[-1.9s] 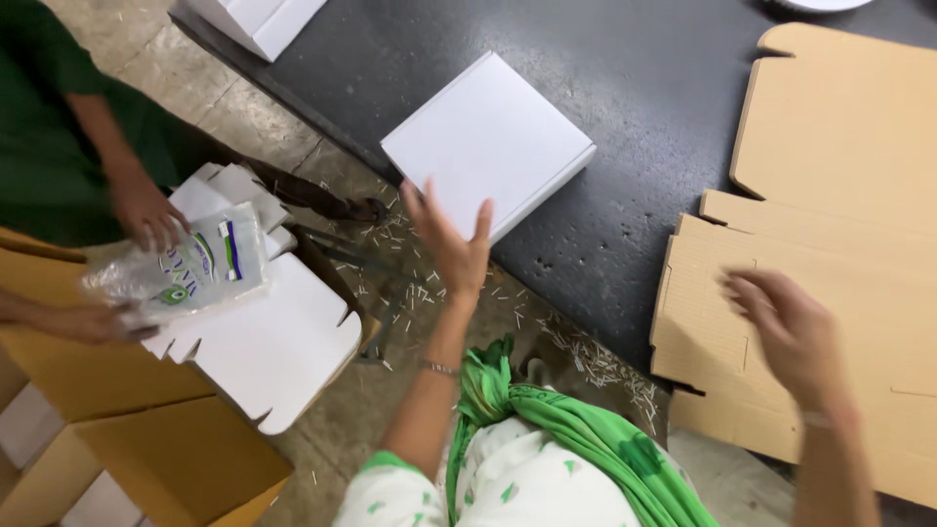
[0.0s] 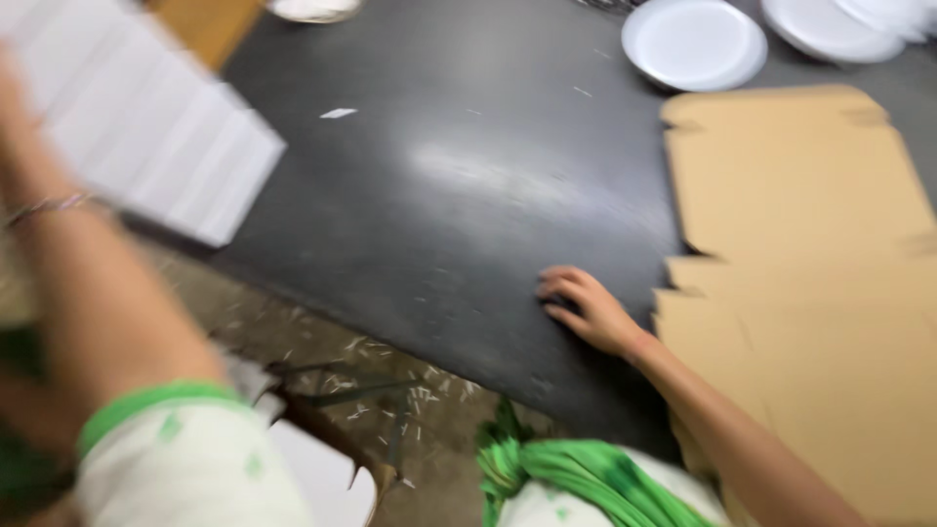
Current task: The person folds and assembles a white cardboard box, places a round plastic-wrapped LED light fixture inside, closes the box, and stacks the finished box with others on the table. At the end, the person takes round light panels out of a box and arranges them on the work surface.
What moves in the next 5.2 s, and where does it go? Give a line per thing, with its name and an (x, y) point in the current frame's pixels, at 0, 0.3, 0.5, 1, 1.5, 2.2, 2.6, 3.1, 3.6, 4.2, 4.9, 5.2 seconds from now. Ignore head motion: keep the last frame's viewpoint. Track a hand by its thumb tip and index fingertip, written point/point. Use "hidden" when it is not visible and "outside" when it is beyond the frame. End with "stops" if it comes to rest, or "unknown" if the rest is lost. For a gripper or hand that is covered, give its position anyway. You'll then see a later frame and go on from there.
white folding box with brown interior: (834, 351) (834, 351) (848, 416) (835, 392) (857, 398) outside (926, 413) (875, 397) (860, 375) (859, 377) outside outside
right hand: (550, 311)/(544, 297) (607, 306)/(598, 295) (874, 290)/(861, 280) outside outside outside outside outside/(934, 421) outside outside outside outside

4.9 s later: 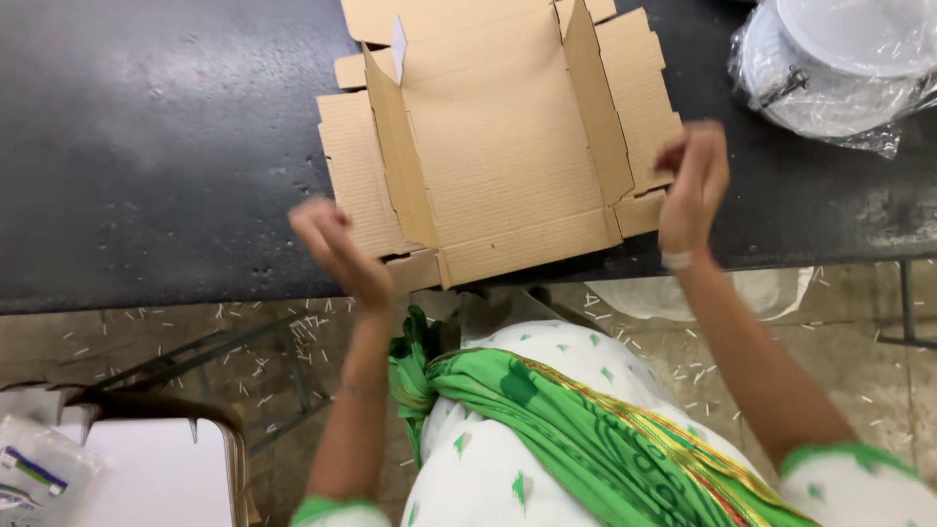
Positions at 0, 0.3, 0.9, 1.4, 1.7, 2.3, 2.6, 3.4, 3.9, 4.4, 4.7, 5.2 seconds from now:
white folding box with brown interior: (501, 132) (500, 135) (501, 129) (494, 130) (493, 127) (516, 130) (520, 132) (541, 80) (529, 117) (499, 95) (494, 90) (492, 84)
left hand: (336, 207)/(348, 207) (486, 276)/(477, 237) (360, 205)/(358, 171) (340, 29)/(388, 32) (334, 54)/(380, 63) (435, 105)/(398, 84) (422, 107)/(395, 80) (532, 172)/(503, 153) (435, 133)/(446, 93) (437, 157)/(443, 140) (540, 215)/(514, 189) (508, 154)/(490, 120)
right hand: (696, 132)/(664, 146) (586, 272)/(583, 250) (537, 222)/(531, 216) (533, 218)/(528, 211) (539, 216)/(527, 211) (518, 235)/(496, 224) (495, 234)/(501, 198) (551, 182)/(560, 168) (569, 178)/(550, 141) (620, 154)/(598, 132) (618, 150)/(586, 136) (577, 109)/(544, 81)

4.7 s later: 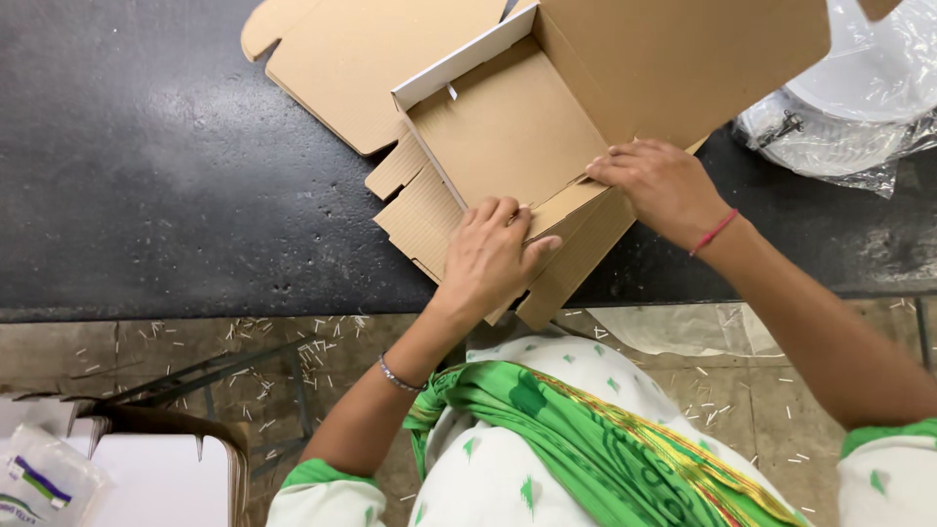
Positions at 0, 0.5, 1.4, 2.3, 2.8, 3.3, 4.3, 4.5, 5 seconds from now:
white folding box with brown interior: (509, 124) (507, 120) (508, 145) (521, 155) (521, 155) (548, 160) (543, 163) stops
round plastic-wrapped LED light fixture: (871, 63) (871, 63) (871, 63) (871, 63) (886, 50) (901, 177) (533, 177) stops
left hand: (551, 241)/(526, 216) (521, 184)/(504, 152) (550, 195)/(536, 178) (308, 325)/(297, 308) (409, 209)/(368, 188) (463, 203)/(439, 163) (420, 95)/(353, 37) outside (431, 110)/(428, 45)
right hand: (626, 183)/(595, 169) (587, 144)/(556, 118) (589, 203)/(593, 180) (680, 156)/(667, 143) (831, 57)/(848, 48) outside/(923, 158) outside outside (677, 109)/(690, 66)

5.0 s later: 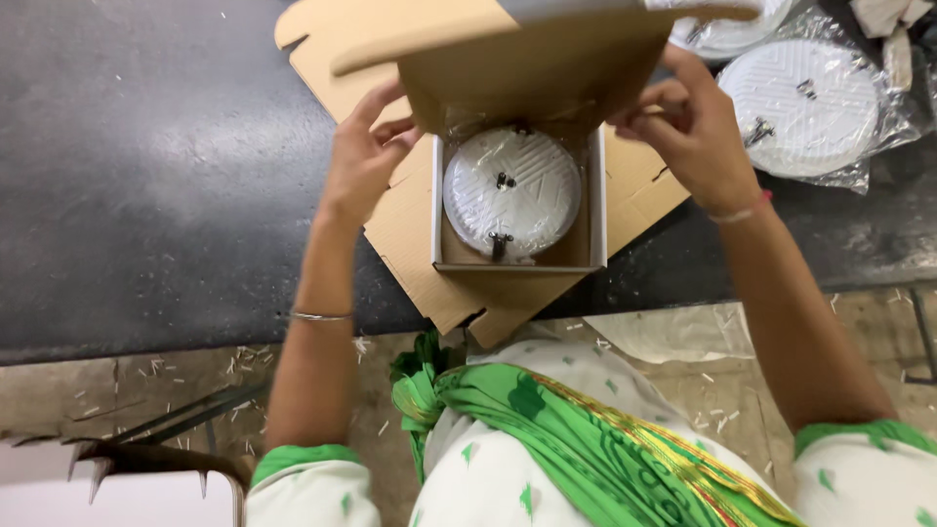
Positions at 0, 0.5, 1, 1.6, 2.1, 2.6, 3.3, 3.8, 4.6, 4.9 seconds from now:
white folding box with brown interior: (518, 179) (521, 198) (523, 131) (521, 59) (529, 52) (531, 49) (526, 49) (533, 55) (541, 77) (561, 75)
left hand: (418, 138)/(413, 82) (447, 287)/(446, 216) (435, 149)/(363, 57) outside outside outside (417, 47)/(412, 22) (443, 78)/(419, 19) (574, 337)/(604, 297) (464, 135)/(445, 134)
right hand: (635, 125)/(642, 88) (598, 299)/(595, 218) (653, 127)/(672, 50) outside outside outside (640, 25)/(655, 2) (643, 92)/(645, 80) (585, 100)/outside (616, 95)/outside

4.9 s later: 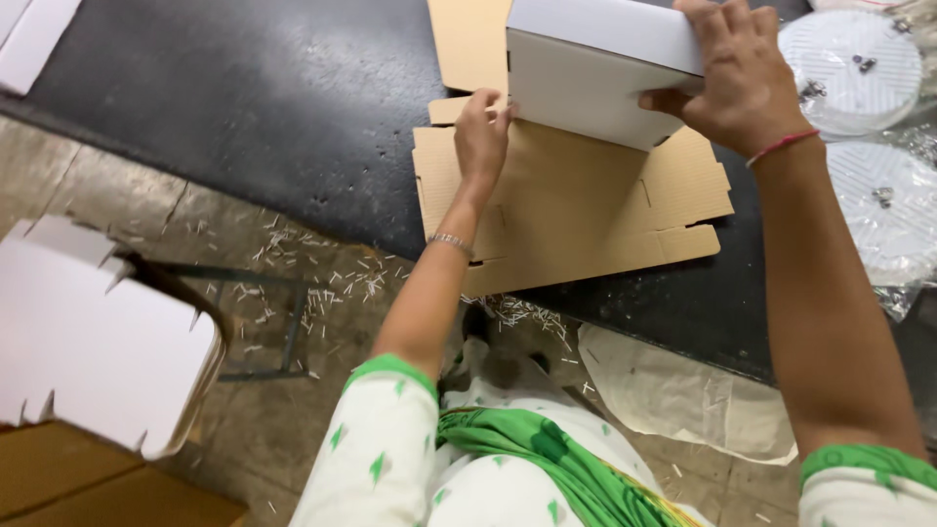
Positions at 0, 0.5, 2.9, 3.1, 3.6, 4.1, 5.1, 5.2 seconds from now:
white folding box with brown interior: (603, 70) (593, 149) hidden hidden hidden hidden hidden hidden
white folding box with brown interior: (568, 198) (568, 198) (526, 175) (507, 173) (511, 179) (528, 163) stops
left hand: (508, 104)/(493, 96) (537, 177)/(575, 163) unknown
right hand: (646, 107)/(687, 15) (668, 130)/(670, 103) (490, 177)/(518, 155) (444, 176)/(479, 161) (627, 234)/(675, 229) (653, 233)/(660, 216) (583, 162)/(585, 162) (622, 126)/(615, 131)

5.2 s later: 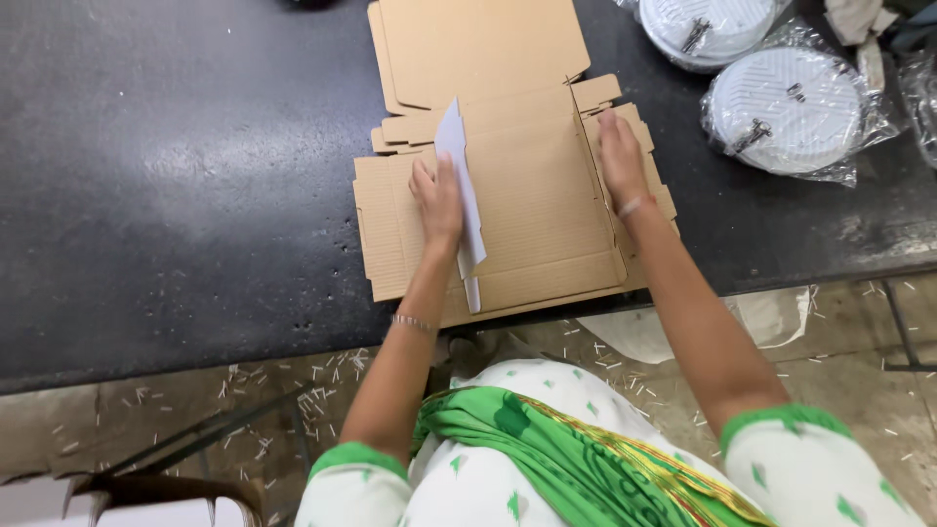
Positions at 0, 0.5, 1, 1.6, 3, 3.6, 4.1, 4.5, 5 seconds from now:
white folding box with brown interior: (527, 190) (511, 195) (506, 204) (513, 200) (528, 183) (522, 188) (518, 181) (522, 186) (535, 184)
left hand: (451, 159)/(424, 161) (452, 155)/(438, 122) (476, 145)/(470, 134) (387, 115)/(413, 119) (402, 191)/(392, 184) (332, 145)/(370, 131) (385, 104)/(411, 106) (392, 108)/(425, 121) (452, 141)/(437, 137)
right hand: (605, 111)/(591, 118) (552, 135)/(580, 105) (519, 144)/(528, 127) (628, 47)/(590, 93) (563, 255)/(552, 250) (560, 258)/(548, 255) (558, 259)/(545, 257) (558, 257)/(548, 252) (546, 273)/(512, 251)

